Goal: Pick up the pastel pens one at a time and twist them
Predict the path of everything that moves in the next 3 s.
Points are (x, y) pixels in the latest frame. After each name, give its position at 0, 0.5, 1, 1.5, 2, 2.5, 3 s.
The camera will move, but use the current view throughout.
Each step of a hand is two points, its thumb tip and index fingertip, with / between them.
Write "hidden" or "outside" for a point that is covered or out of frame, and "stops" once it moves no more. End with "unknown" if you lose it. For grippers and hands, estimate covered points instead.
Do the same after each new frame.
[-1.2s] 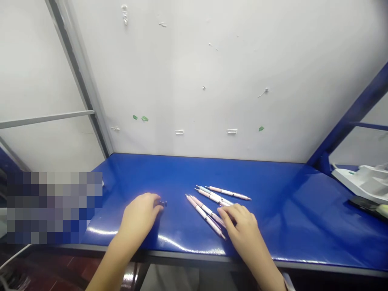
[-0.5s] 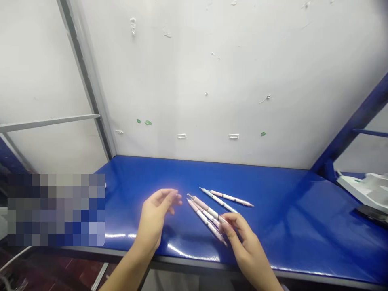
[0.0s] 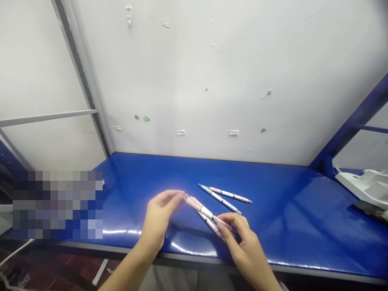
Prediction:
white and pastel pink pen: (204, 210) (205, 212) (205, 212) (203, 213) (204, 215) (204, 212) (217, 204)
left hand: (185, 194)/(185, 195) (186, 196)/(190, 200) (185, 195)/(189, 198) (182, 193)/(185, 194) (181, 192)/(185, 193) (181, 192)/(185, 192) (168, 199)/(170, 194)
right hand: (220, 223)/(215, 223) (222, 224)/(215, 230) (219, 224)/(215, 233) (221, 224)/(218, 237) (224, 220)/(224, 245) (221, 224)/(219, 218) (227, 215)/(224, 221)

